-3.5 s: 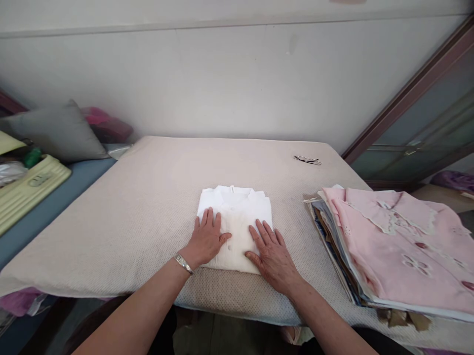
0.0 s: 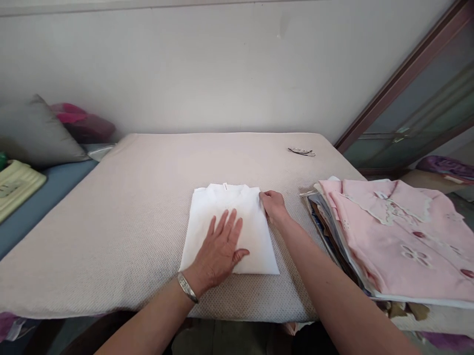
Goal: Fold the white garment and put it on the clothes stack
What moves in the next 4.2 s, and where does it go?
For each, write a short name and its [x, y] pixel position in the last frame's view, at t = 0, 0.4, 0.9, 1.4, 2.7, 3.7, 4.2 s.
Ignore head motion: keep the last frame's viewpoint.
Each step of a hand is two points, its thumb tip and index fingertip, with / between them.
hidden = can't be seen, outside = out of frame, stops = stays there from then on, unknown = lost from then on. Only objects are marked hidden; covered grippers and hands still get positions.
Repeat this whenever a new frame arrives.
left hand: [244, 250]/[239, 220] [253, 265]/[250, 232] [252, 263]/[251, 232] [252, 262]/[250, 232] [195, 202]/[194, 205] [193, 204]/[201, 196] [217, 214]/[211, 198]
right hand: [259, 194]/[260, 196] [257, 189]/[258, 197] [260, 194]/[261, 195] [242, 213]/[253, 195] [241, 220]/[252, 200] [241, 220]/[253, 200] [239, 220]/[247, 200]

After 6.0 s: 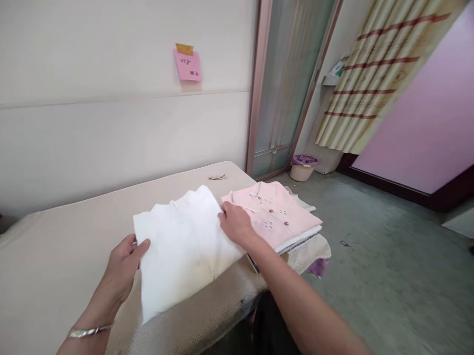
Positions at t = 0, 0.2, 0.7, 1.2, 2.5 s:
white garment: [188, 248] [231, 217] [266, 210] stops
left hand: [153, 241]/[150, 240] [202, 210]/[196, 209] [244, 205]/[239, 206] [239, 205]/[231, 203] [288, 225]/[277, 212]
right hand: [222, 214]/[221, 214] [264, 193]/[262, 193] [293, 191]/[290, 192] [292, 192]/[292, 192] [269, 202]/[267, 193]

